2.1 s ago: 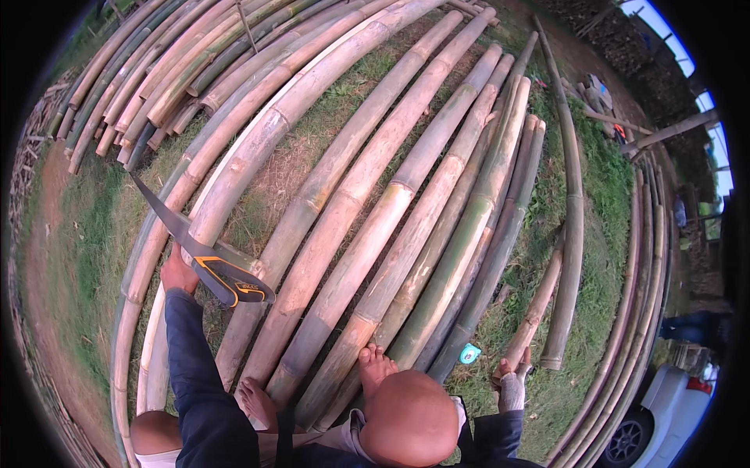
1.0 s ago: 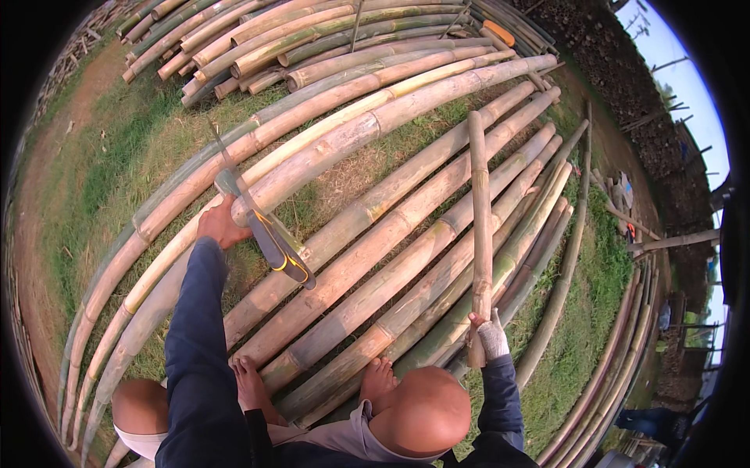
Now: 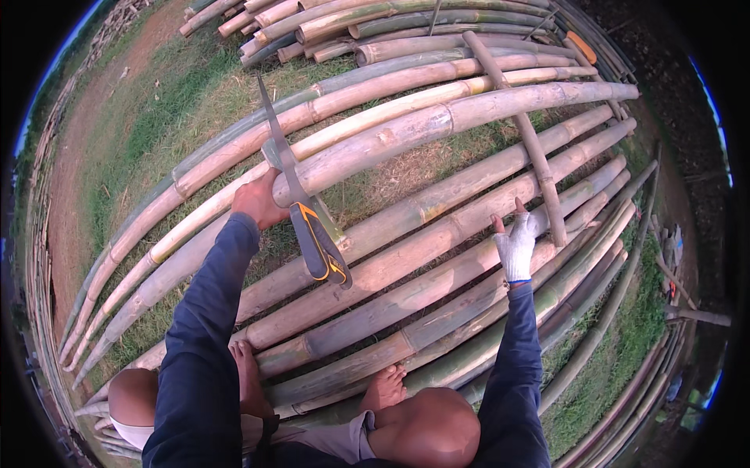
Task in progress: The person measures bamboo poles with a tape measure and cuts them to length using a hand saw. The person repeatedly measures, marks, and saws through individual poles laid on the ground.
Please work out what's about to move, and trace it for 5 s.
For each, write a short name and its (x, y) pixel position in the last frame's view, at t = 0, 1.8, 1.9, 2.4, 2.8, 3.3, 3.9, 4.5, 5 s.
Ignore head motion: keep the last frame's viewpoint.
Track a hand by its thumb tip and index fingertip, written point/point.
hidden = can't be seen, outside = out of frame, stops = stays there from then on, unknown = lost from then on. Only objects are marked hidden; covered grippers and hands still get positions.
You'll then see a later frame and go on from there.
hand saw with black and yellow handle: (298, 197) (325, 331) (295, 248) (300, 255) (320, 313) (316, 312) (298, 273) (280, 216) (282, 212)
thick pale bamboo pole section: (451, 117) (421, 137) (427, 136) (427, 131) (420, 132) (425, 131) (424, 132) stops
long grey-green bamboo pole: (146, 292) (134, 315) (139, 313) (140, 305) (137, 309) stops
left hand: (295, 209)/(279, 172) (287, 225)/(273, 184) stops
right hand: (492, 223)/(517, 202) (346, 381)/(350, 359) (321, 314)/(325, 281) (327, 317)/(329, 287) (346, 378)/(347, 352) (346, 379)/(344, 354) (332, 327)/(332, 301) (311, 268)/(310, 238) (310, 265)/(311, 233)

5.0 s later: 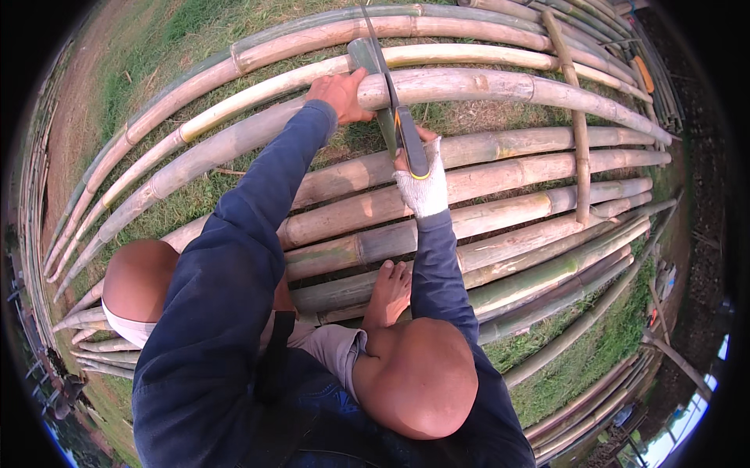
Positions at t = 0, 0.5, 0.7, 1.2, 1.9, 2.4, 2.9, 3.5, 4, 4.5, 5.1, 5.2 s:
hand saw with black and yellow handle: (393, 99) (392, 96) (403, 172) (403, 190) (424, 232) (507, 310) (502, 247) stops
thick pale bamboo pole section: (530, 88) (529, 90) (529, 90) (528, 88) (535, 101) (542, 103) (580, 173) (568, 203) (597, 234) (609, 222) stops
long grey-green bamboo pole: (170, 175) (171, 176) (176, 170) (176, 169) (171, 173) (280, 139) (280, 139) (280, 139) (280, 139) (280, 139) (241, 151) (250, 164)
left hand: (373, 116)/(362, 75) (371, 114)/(360, 75) (370, 114)/(359, 76) (370, 115)/(359, 76) (368, 117)/(363, 70) (420, 125)/(430, 74) (440, 239)/(447, 200) (363, 276)/(372, 222) (567, 278)/(554, 256) (372, 157)/(384, 124) (214, 184)/(214, 145) (220, 200)/(223, 157)
right hand: (399, 161)/(413, 129) (393, 154)/(409, 121) (407, 236)/(425, 208) (409, 263)/(411, 238) (429, 315)/(449, 292) (483, 336)/(510, 332) (499, 221)/(494, 206) (541, 221)/(522, 199) (572, 283)/(560, 274) (573, 260)/(561, 253) (303, 234)/(313, 201) (285, 226)/(295, 197)

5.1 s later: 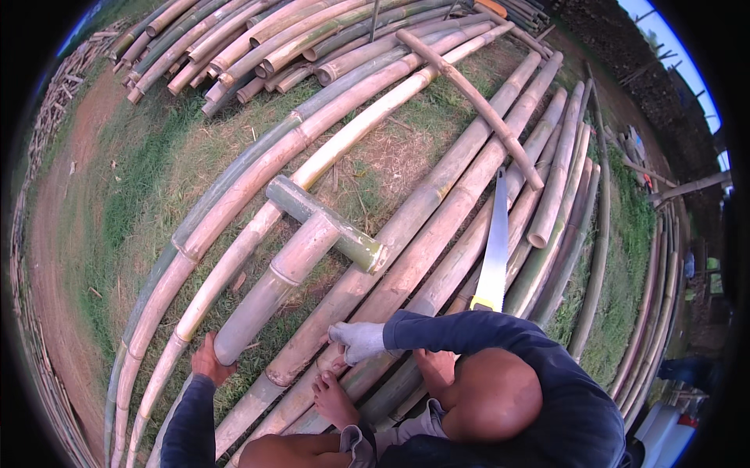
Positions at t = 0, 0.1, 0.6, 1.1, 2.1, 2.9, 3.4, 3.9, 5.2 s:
long grey-green bamboo pole: (240, 330) (255, 338) (337, 293) (289, 346) (284, 363) (398, 212) (365, 196) (353, 199) (371, 187)
turquoise tape measure: (531, 351) (531, 351) (531, 351) (531, 351) (531, 351) (531, 351) hidden hidden (516, 359)
left hand: (235, 366)/(215, 335) (250, 378)/(230, 343) (438, 197)/(407, 138) (297, 378)/(273, 340) (295, 396)/(277, 361) (375, 227)/(356, 190) (296, 309)/(273, 278) (296, 299)/(280, 270) (319, 287)/(294, 246)
right hand: (336, 369)/(325, 338) (318, 372)/(309, 343) (399, 252)/(372, 254) (490, 114)/(491, 104) (383, 179)/(368, 197) (392, 221)/(375, 213) (437, 169)/(426, 168) (532, 327)/(539, 326) (519, 355)/(529, 360)

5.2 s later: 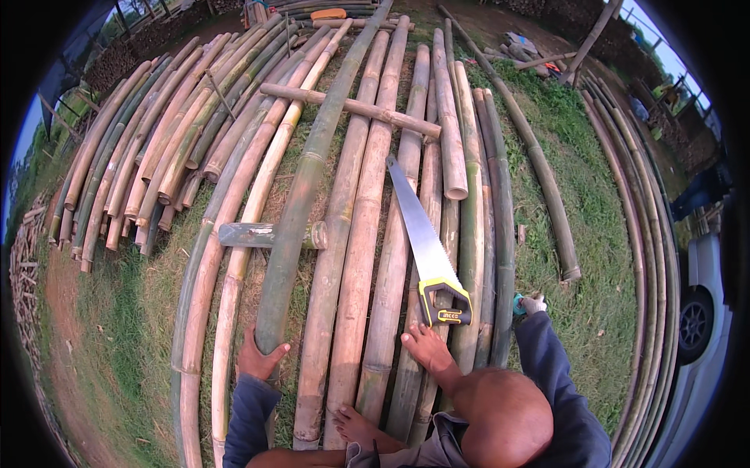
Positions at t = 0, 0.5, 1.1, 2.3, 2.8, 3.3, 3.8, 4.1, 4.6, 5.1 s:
long grey-green bamboo pole: (287, 246) (285, 253) (295, 265) stops
turquoise tape measure: (519, 304) (523, 308) (347, 373) (313, 399) (324, 419) (278, 431) (276, 354) (194, 342) hidden hidden
left hand: (287, 347)/(253, 325) (282, 346)/(250, 320) (368, 350)/(366, 314) (330, 385)/(329, 370) (341, 401)/(350, 389) (310, 406)/(325, 406) (304, 343)/(321, 350) (264, 361)/(289, 363) unknown
right hand: (520, 299)/(534, 297) (525, 306)/(527, 310) (383, 364)/(377, 346) (357, 352)/(333, 343) (369, 389)/(366, 378) (494, 131)/(489, 130) (332, 289)/(327, 296) (422, 133)/(418, 136) (488, 127)/(485, 134) (415, 52)/(400, 64)

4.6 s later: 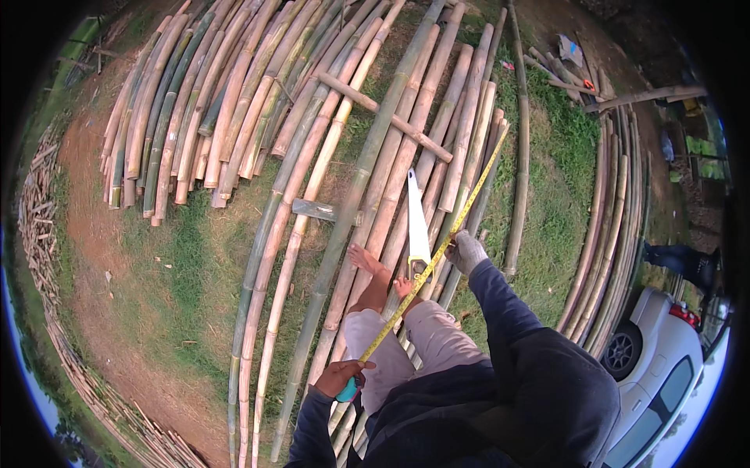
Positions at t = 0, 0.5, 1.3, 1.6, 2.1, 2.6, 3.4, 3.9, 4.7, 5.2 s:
turquoise tape measure: (347, 390) (354, 340) (365, 177) (411, 104) (422, 91) (411, 82) (431, 65) (438, 68) stops
left hand: (360, 365)/(373, 368) (366, 311)/(380, 310) (378, 136)/(391, 144) (415, 77)/(425, 84) (421, 69)/(429, 76) (414, 58)/(421, 65) (426, 35)/(432, 39) (431, 33)/(438, 38) (435, 36)/(442, 41) (433, 41)/(438, 47)
right hand: (454, 231)/(451, 234) (425, 231)/(419, 230) (457, 41)/(457, 42) (446, 39)/(445, 38) (448, 33)/(448, 33) (457, 7)/(457, 9) (452, 1)/(454, 2) (463, 1)/(465, 1) (462, 8)/(464, 8) (454, 7)/(454, 7)

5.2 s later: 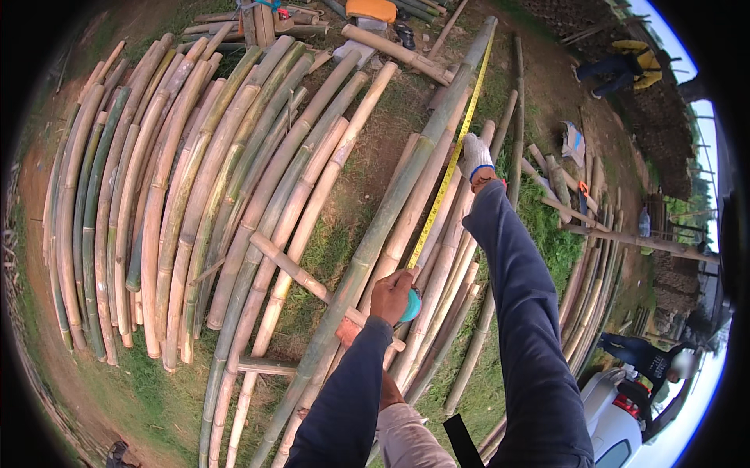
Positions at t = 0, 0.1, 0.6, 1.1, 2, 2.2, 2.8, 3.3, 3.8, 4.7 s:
hand saw with black and yellow handle: (360, 409) (360, 409) (360, 409) (360, 409) (360, 409) (360, 409) (361, 408) (354, 414) (347, 421) (340, 426)
turquoise tape measure: (410, 305) (399, 312) (297, 433) (275, 461) (267, 452) (265, 448) (265, 450) (266, 451) (268, 448) (265, 456)
left hand: (408, 273)/(414, 273) (395, 284)/(399, 283) (294, 418)/(300, 416) (270, 451)/(276, 449) (263, 445)/(268, 442) (260, 441)/(263, 437) (262, 443)/(262, 443) (262, 446)/(260, 444) (263, 445)/(260, 443) (259, 453)/(257, 453)
right hand: (460, 136)/(460, 134) (455, 159)/(455, 158) (450, 370)/(448, 366) (441, 459)/(441, 454) outside/(405, 464) (385, 449)/(388, 441) (371, 411)/(373, 405) (361, 420)/(368, 408) (352, 425)/(357, 412) (346, 427)/(353, 418)

